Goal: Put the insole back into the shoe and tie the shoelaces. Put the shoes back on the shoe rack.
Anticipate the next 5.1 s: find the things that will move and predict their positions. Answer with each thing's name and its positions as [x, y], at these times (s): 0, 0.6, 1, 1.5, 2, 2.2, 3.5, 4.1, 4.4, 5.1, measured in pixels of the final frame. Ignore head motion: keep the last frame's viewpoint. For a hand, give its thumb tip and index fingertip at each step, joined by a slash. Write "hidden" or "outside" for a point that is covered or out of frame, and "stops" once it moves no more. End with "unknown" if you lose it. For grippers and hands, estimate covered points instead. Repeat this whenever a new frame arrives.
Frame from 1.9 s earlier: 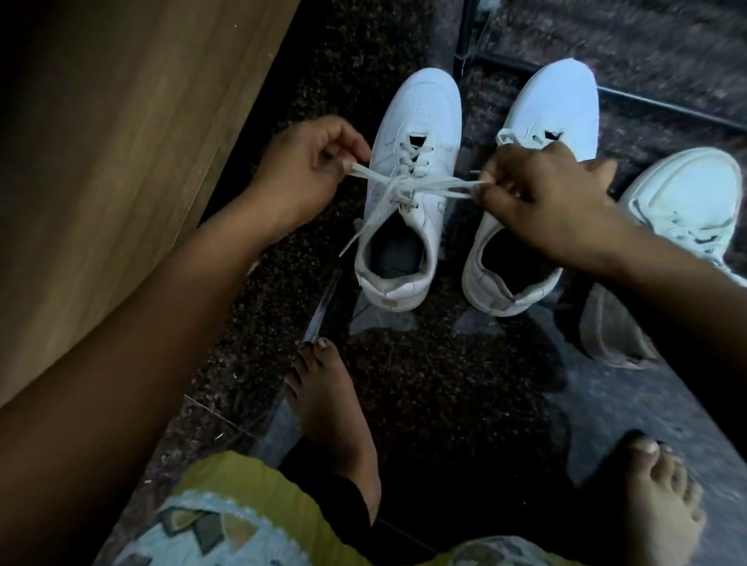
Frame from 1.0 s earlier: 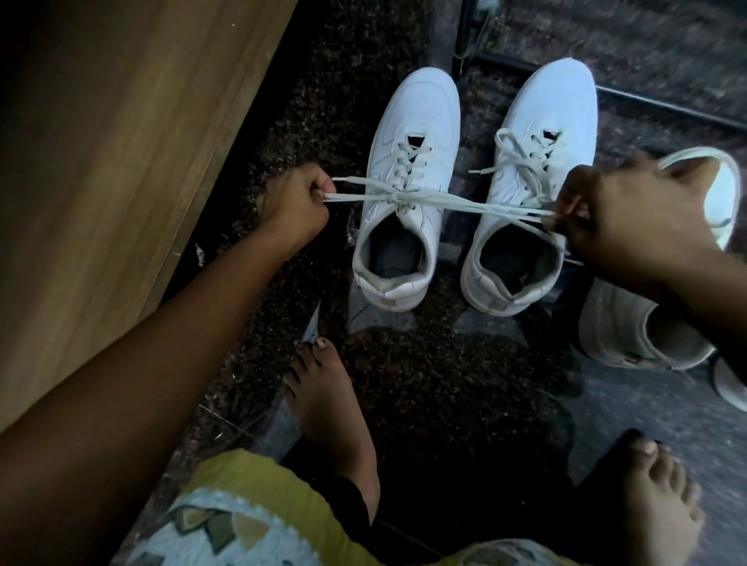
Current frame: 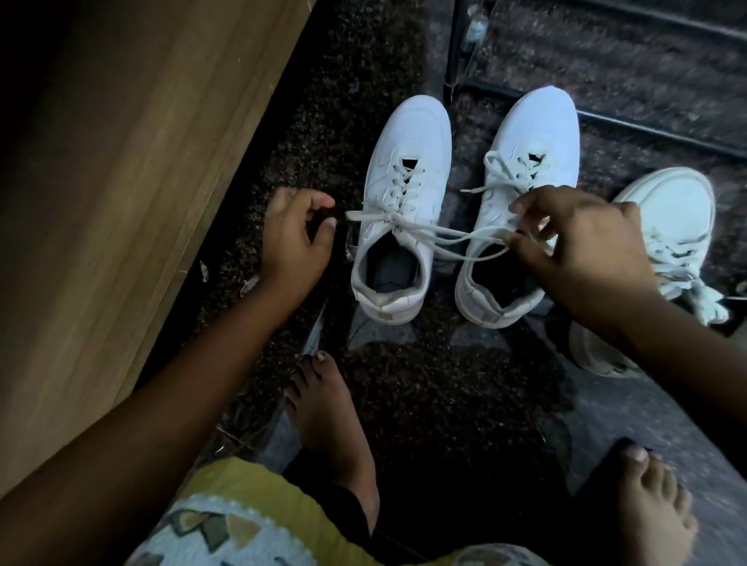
white low-top sneaker: [403, 208] [400, 210] [397, 215] [380, 166] hidden hidden hidden hidden hidden hidden
white low-top sneaker: [522, 201] [536, 205] [546, 233] hidden hidden hidden hidden hidden hidden hidden
left hand: [328, 218]/[330, 207] [397, 314]/[399, 296] [384, 305]/[391, 303] [275, 549]/[280, 557] unknown
right hand: [505, 228]/[510, 211] [481, 336]/[496, 303] [507, 358]/[521, 339] unknown

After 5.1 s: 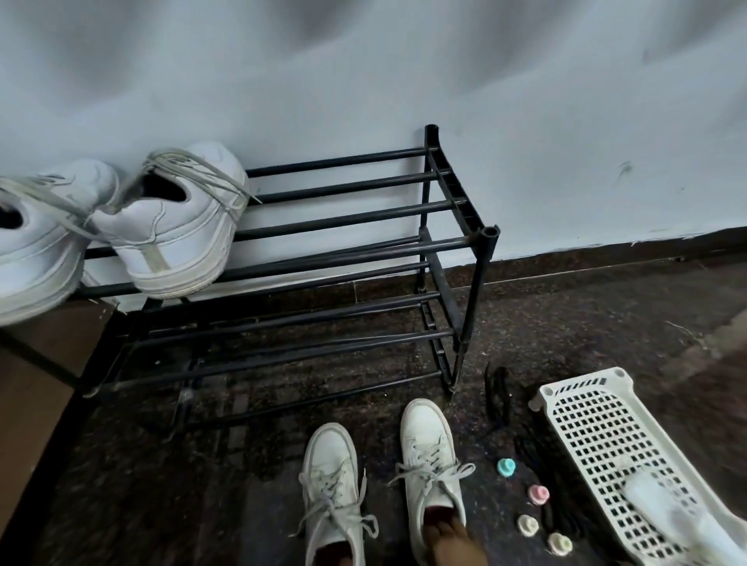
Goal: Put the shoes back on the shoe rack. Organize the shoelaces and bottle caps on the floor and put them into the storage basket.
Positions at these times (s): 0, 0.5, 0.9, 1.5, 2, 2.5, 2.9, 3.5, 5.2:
off-white high-top sneaker with pink insole: hidden hidden hidden [291, 184] [308, 183] [307, 185] [305, 189] stops

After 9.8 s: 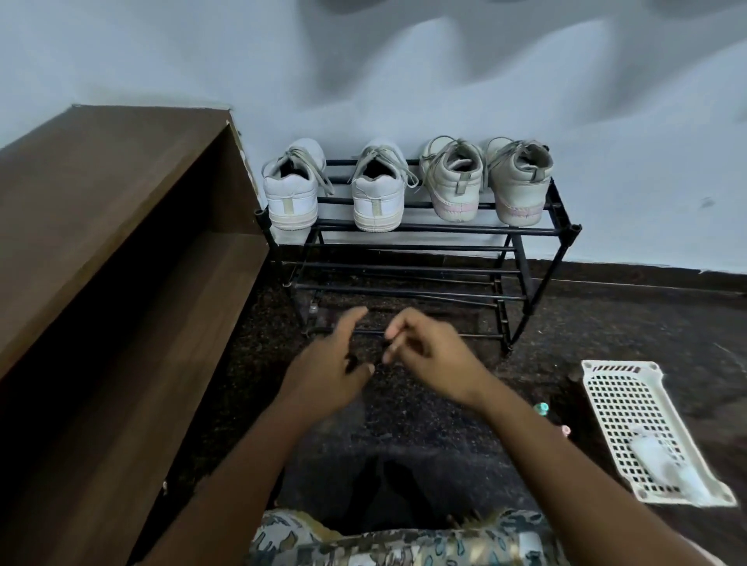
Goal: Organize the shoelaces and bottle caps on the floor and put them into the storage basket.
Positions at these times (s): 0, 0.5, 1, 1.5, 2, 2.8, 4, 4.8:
black shoelace: [379, 356] [375, 359] [393, 363] [387, 349] [362, 340] [413, 344] [408, 367] [472, 312]
left hand: [375, 358]/[371, 313] [305, 304]/[305, 337] [389, 348]/[379, 368] [370, 341]/[353, 304] [292, 316]/[302, 330] [400, 345]/[402, 336] [430, 349]/[431, 317] [310, 306]/[285, 341]
right hand: [398, 345]/[388, 338] [406, 328]/[410, 340] [395, 335]/[399, 330] [408, 334]/[413, 336] [442, 317]/[445, 323] [414, 323]/[419, 326] [423, 315]/[414, 315] [680, 319]/[698, 292]

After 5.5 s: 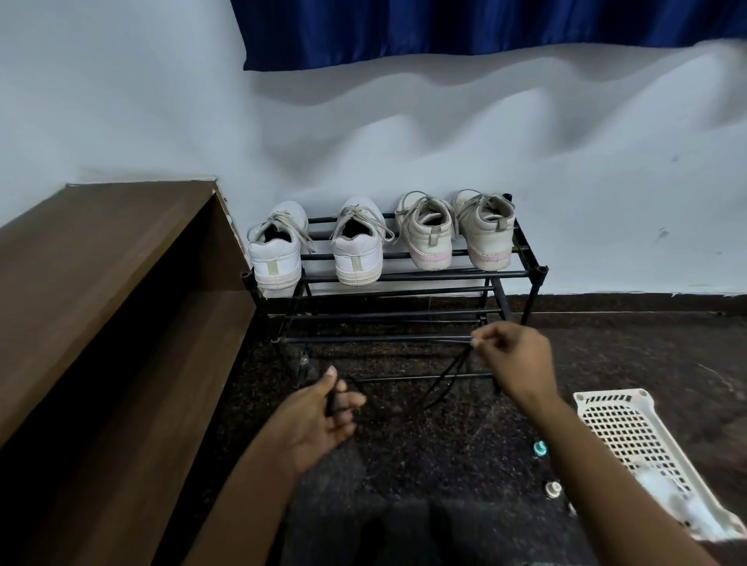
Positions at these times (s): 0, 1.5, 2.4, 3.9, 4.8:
black shoelace: [414, 385] [364, 382] [347, 388] [369, 443] [414, 450]
left hand: [339, 369]/[346, 389] [363, 379]/[367, 382] [296, 353]/[306, 359] [368, 354]/[386, 383] [440, 396]/[445, 391]
right hand: [477, 342]/[472, 341] [385, 383]/[377, 383] [407, 396]/[403, 393] [379, 394]/[373, 369] [430, 408]/[434, 403]

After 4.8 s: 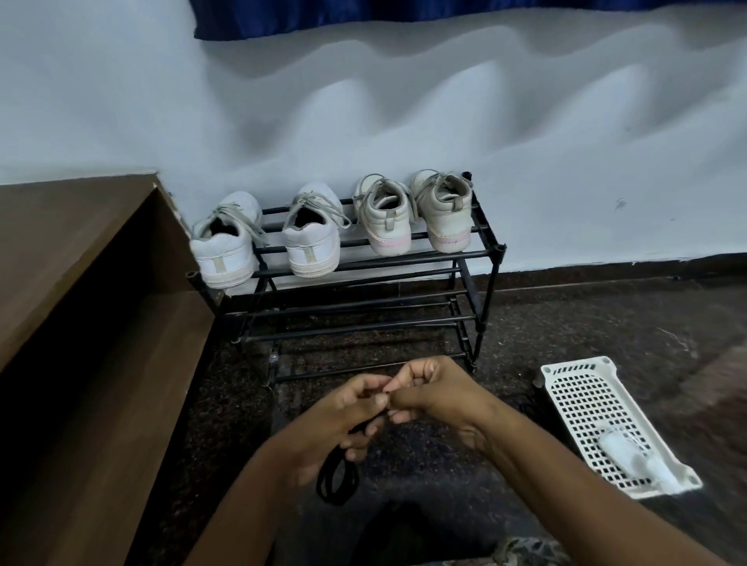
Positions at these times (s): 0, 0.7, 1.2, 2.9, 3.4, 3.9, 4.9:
black shoelace: [344, 461] [558, 399] [583, 382] stops
black shoelace: hidden [552, 446] [552, 446] hidden hidden [476, 378] [405, 430]
left hand: [392, 390]/[400, 383] [531, 406]/[538, 402] [560, 382]/[556, 380] [472, 418]/[477, 417] unknown
right hand: [385, 402]/[388, 397] [583, 400]/[582, 392] [608, 384]/[607, 382] unknown

